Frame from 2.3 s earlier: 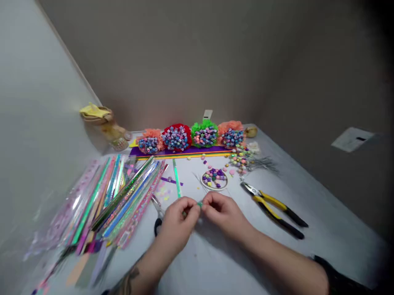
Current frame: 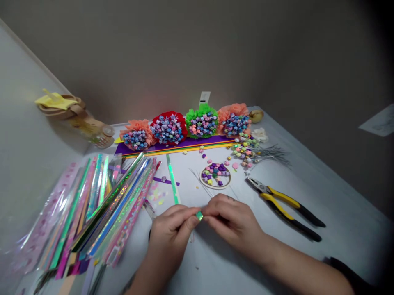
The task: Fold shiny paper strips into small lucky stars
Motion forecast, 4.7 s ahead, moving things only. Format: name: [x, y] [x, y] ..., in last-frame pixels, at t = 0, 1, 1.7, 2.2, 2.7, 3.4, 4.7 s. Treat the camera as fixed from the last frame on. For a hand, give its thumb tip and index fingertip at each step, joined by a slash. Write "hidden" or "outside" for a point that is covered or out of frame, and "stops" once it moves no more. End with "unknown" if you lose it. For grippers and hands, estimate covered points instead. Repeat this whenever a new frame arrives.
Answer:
right hand: [207, 217]/[202, 222] [208, 219]/[205, 228] [202, 221]/[208, 224] [208, 220]/[205, 225] [208, 221]/[203, 226] [205, 215]/[207, 223] [208, 222]/[207, 233]

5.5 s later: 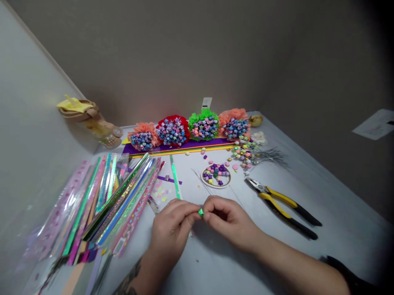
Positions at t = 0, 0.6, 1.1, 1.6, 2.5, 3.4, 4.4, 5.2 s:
left hand: [195, 212]/[201, 211] [196, 215]/[205, 207] [194, 213]/[204, 208] [193, 214]/[204, 210] [196, 213]/[204, 208] [196, 213]/[206, 211] [196, 213]/[200, 203] [162, 196]/[164, 191]
right hand: [204, 215]/[207, 222] [208, 212]/[207, 219] [208, 216]/[201, 219] [207, 215]/[202, 221] [207, 211]/[207, 222] [211, 215]/[205, 218] [213, 213]/[208, 214] [239, 171]/[232, 169]

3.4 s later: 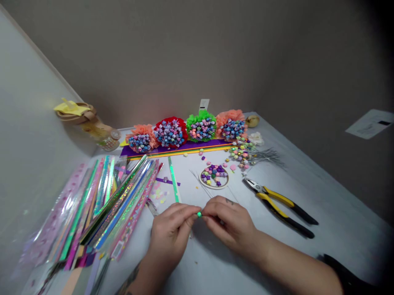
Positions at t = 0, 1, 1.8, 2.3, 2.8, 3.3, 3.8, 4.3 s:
shiny green paper strip: [175, 190] [175, 190] [175, 190] [175, 190] [180, 188] [199, 187] [205, 181] [217, 216]
green paper strip with white back: hidden hidden [183, 213] [183, 213] [184, 206] [198, 197] [110, 187] [199, 246]
left hand: [194, 215]/[203, 212] [194, 214]/[198, 204] [160, 198]/[162, 193] [173, 199]/[165, 191] [176, 198]/[179, 198] [187, 208]/[191, 206] [73, 193]/[75, 186] [193, 227]/[203, 231]
right hand: [208, 216]/[202, 220] [210, 214]/[205, 215] [236, 171]/[229, 170] [215, 194]/[206, 198] [211, 196]/[203, 200] [206, 198]/[206, 188] [220, 188]/[212, 176] [206, 206]/[211, 210]

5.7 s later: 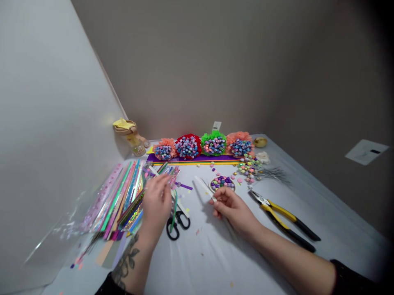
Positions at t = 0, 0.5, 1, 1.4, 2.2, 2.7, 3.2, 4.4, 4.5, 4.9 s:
shiny green paper strip: [215, 202] [196, 198] [206, 205] [202, 204] [196, 204] [207, 208] [202, 201] [199, 203] [200, 203] [208, 211]
left hand: [170, 186]/[174, 179] [176, 186]/[177, 185] [204, 209]/[209, 205] [200, 208]/[203, 206] [203, 210]/[206, 209] [213, 211]/[207, 209] [204, 203]/[197, 200] [193, 197]/[194, 194] [193, 197]/[193, 193] [201, 209]/[203, 205]
right hand: [213, 202]/[216, 198] [214, 207]/[209, 206] [219, 206]/[208, 202] [221, 200]/[219, 203] [212, 212]/[215, 212] [210, 208]/[216, 211] [210, 212]/[218, 218] [208, 218]/[208, 218] [206, 217]/[208, 216] [206, 211]/[212, 218]

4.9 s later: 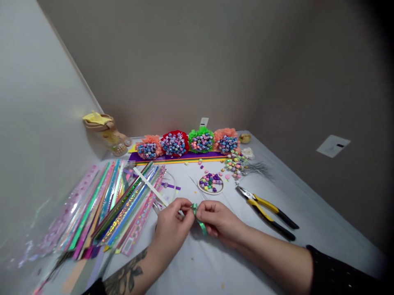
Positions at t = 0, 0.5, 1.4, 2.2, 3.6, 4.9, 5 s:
shiny green paper strip: [197, 213] [204, 225] [188, 219] [193, 212] [196, 215] [198, 212] [199, 212]
left hand: [190, 211]/[192, 207] [194, 216]/[192, 217] [175, 197]/[172, 196] [186, 210]/[185, 208] [189, 215]/[190, 216] [191, 217]/[191, 217] [192, 218]/[192, 218]
right hand: [195, 214]/[202, 221] [197, 210]/[203, 212] [200, 246]/[196, 244] [195, 221]/[195, 232] [194, 221]/[203, 234] [196, 216]/[204, 219] [197, 215]/[205, 216]

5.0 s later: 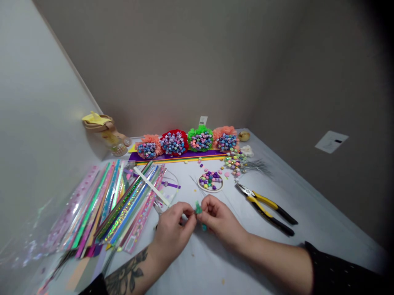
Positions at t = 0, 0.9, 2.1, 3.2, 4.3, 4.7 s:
shiny green paper strip: [198, 210] [196, 198] [200, 203] [203, 208] [208, 205] [207, 203]
left hand: [192, 215]/[192, 215] [192, 217]/[191, 215] [192, 215]/[192, 214] [192, 216]/[195, 222] stops

